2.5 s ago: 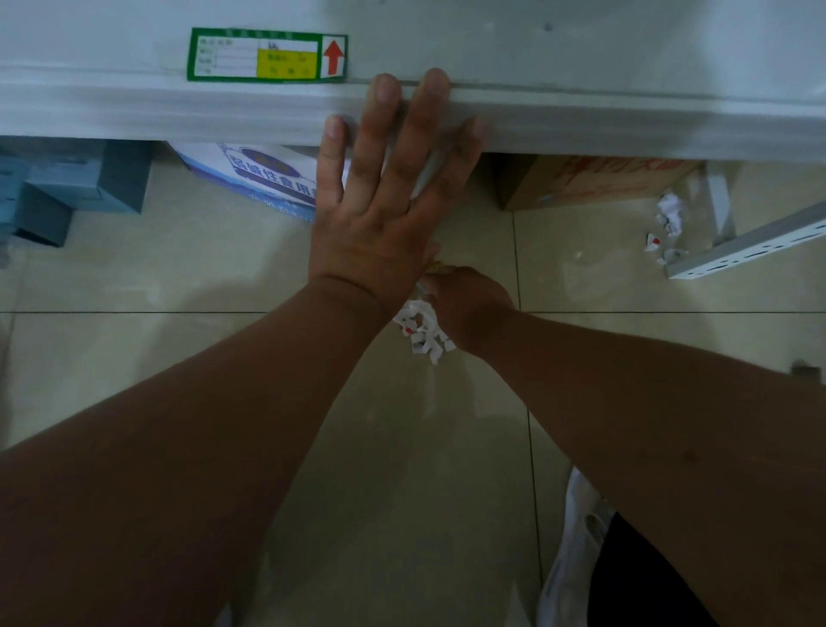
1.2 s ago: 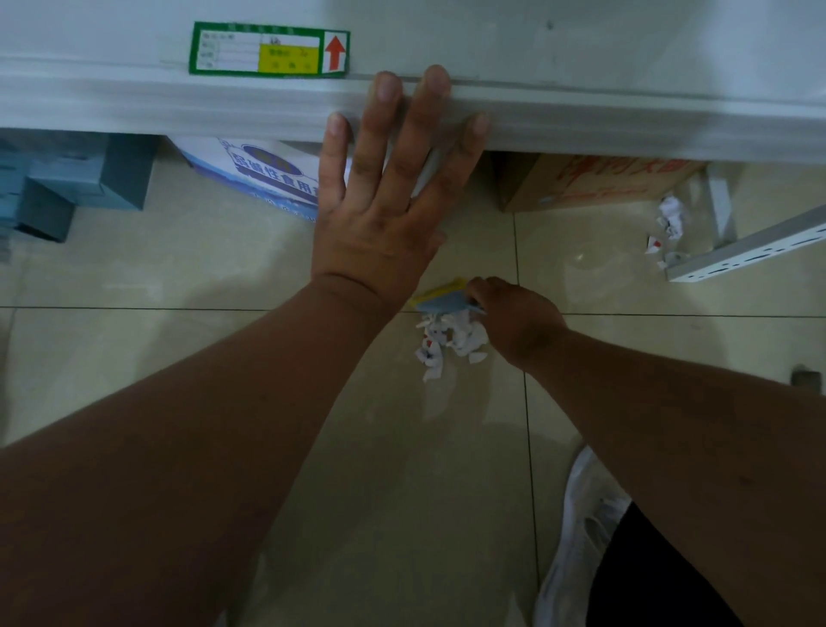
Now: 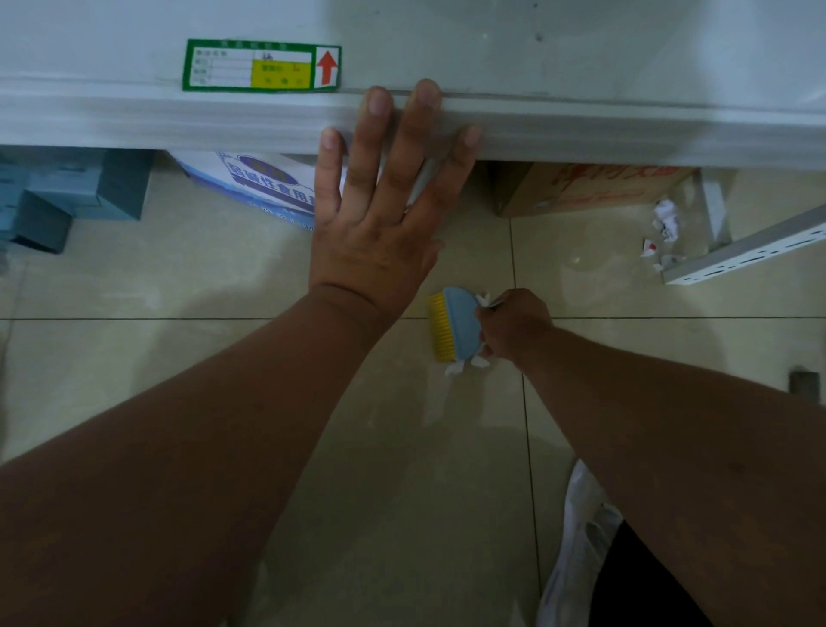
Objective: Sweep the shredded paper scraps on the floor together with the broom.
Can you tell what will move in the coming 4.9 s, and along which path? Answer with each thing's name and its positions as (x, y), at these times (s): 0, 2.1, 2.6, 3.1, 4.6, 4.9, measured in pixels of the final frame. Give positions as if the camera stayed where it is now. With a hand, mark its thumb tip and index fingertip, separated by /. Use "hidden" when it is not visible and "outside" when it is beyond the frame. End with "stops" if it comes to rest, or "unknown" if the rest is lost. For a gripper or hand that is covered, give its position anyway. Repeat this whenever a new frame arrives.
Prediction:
small blue hand broom with yellow bristles: (458, 324) hidden (519, 266) (696, 287) (660, 199) (652, 210)
pile of white paper scraps: (472, 359) (487, 319) stops

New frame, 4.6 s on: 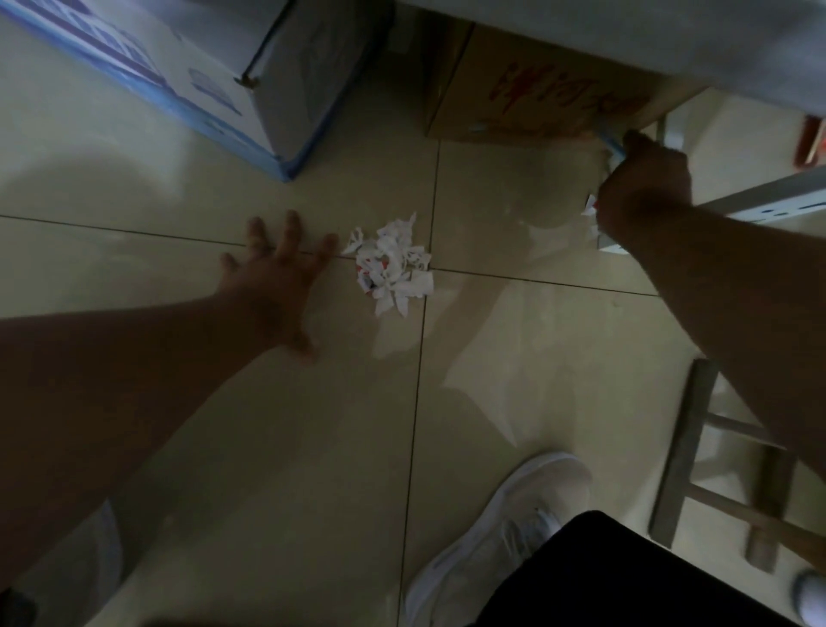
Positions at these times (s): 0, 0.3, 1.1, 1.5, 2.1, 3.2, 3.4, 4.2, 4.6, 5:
small blue hand broom with yellow bristles: (612, 144) (602, 158) (492, 211) (567, 214) (481, 219) (559, 221) (489, 226) (619, 159) (536, 202) (534, 191)
right hand: (624, 172)/(626, 149) (617, 183)/(619, 174) (479, 264)/(500, 221) (557, 241)/(557, 242) (470, 261)/(480, 240) (581, 217)/(576, 238) (506, 246)/(501, 260) (616, 189)/(627, 184) (550, 228)/(549, 235) (561, 215)/(558, 226)

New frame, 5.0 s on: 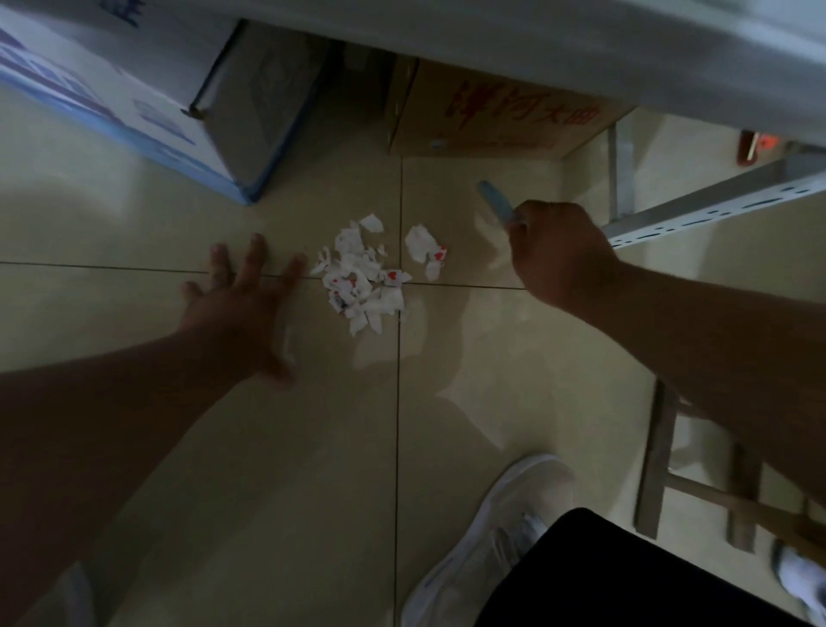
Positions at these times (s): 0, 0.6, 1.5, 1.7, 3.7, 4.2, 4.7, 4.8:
small blue hand broom with yellow bristles: (497, 203) (378, 254) (339, 295) (394, 244) hidden (299, 321) (213, 292) (210, 304)
pile of white paper scraps: (363, 278) (349, 275) (333, 329) (357, 312) (357, 312) (343, 319) (314, 342) (308, 351)
left hand: (298, 383)/(304, 243) (298, 383)/(305, 245) (293, 382)/(287, 244) (289, 380)/(282, 252) outside outside outside outside
right hand: (524, 225)/(523, 235) (394, 291)/(394, 274) (353, 329)/(349, 318) (416, 277)/(409, 253) unknown

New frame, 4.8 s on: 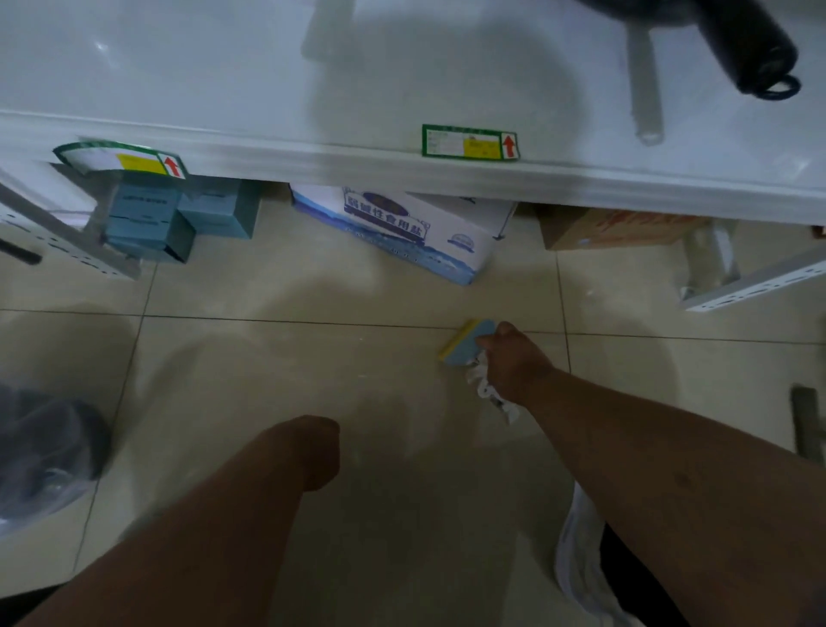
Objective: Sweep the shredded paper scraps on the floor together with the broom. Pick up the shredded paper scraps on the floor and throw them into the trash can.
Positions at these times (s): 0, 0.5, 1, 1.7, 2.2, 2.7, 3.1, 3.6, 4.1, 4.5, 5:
small blue hand broom with yellow bristles: (469, 343) (463, 312) (325, 385) (358, 416) (348, 406) stops
pile of white paper scraps: (492, 388) (496, 376) (496, 376) (496, 376) (506, 375) (497, 376) (501, 359) (434, 300) outside hidden outside
left hand: (326, 443)/(325, 438) (381, 407)/(366, 380) (306, 394)/(306, 390) (340, 391)/(315, 372) (501, 379)/(496, 334) (500, 381)/(500, 374) (492, 369)/(493, 359) (427, 326)/(422, 308) outside unknown
right hand: (486, 353)/(490, 347) (498, 330)/(489, 322) (326, 424)/(326, 426) (417, 392)/(414, 397) (522, 390)/(550, 361) (497, 382)/(502, 372) (494, 366)/(501, 362) (422, 321)/(431, 312) outside unknown

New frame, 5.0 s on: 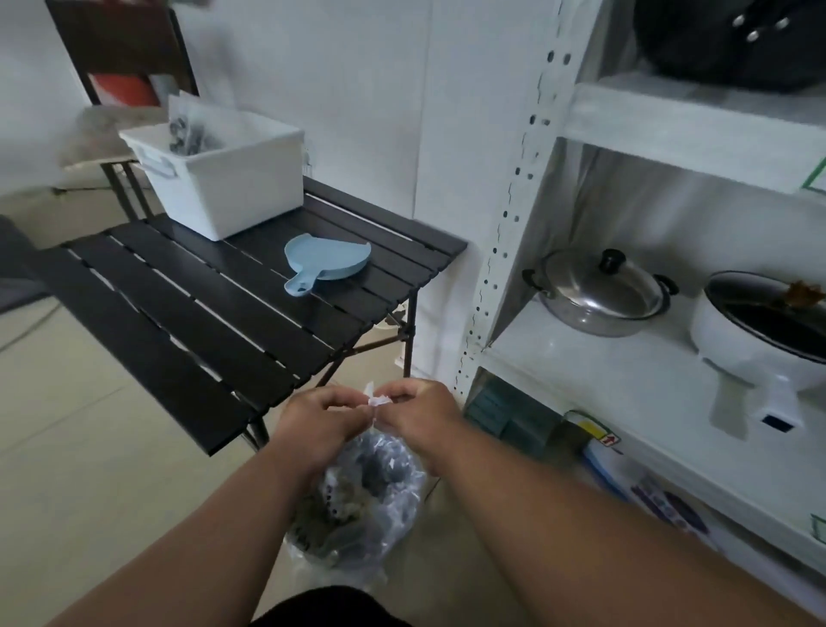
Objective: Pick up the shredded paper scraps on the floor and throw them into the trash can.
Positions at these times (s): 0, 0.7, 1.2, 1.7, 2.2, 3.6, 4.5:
pile of white paper scraps: (376, 402) (358, 467) hidden hidden hidden hidden hidden
left hand: (372, 411)/(370, 405) (349, 441)/(343, 427) (557, 466)/(549, 455) outside outside outside outside
right hand: (370, 412)/(375, 397) (377, 433)/(372, 434) (582, 475)/(578, 467) outside outside outside outside

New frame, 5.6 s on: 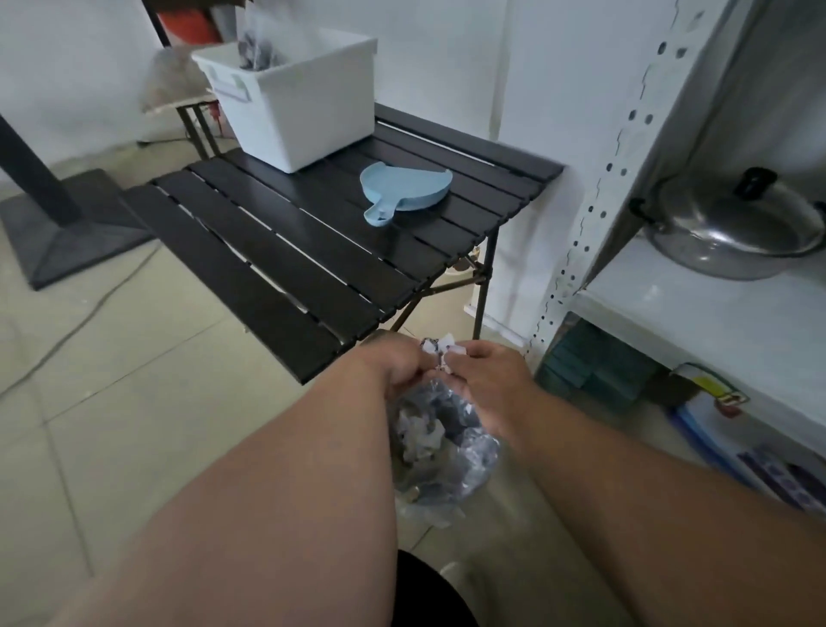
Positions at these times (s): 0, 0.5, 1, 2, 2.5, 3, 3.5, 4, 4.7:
small bunch of white paper scraps: (443, 350) (452, 394) hidden hidden hidden hidden hidden hidden hidden
left hand: (434, 366)/(433, 371) (445, 386)/(438, 393) (597, 366)/(587, 365) outside outside outside outside outside outside
right hand: (447, 361)/(451, 353) (447, 387)/(448, 382) (588, 384)/(580, 388) outside outside outside outside outside outside

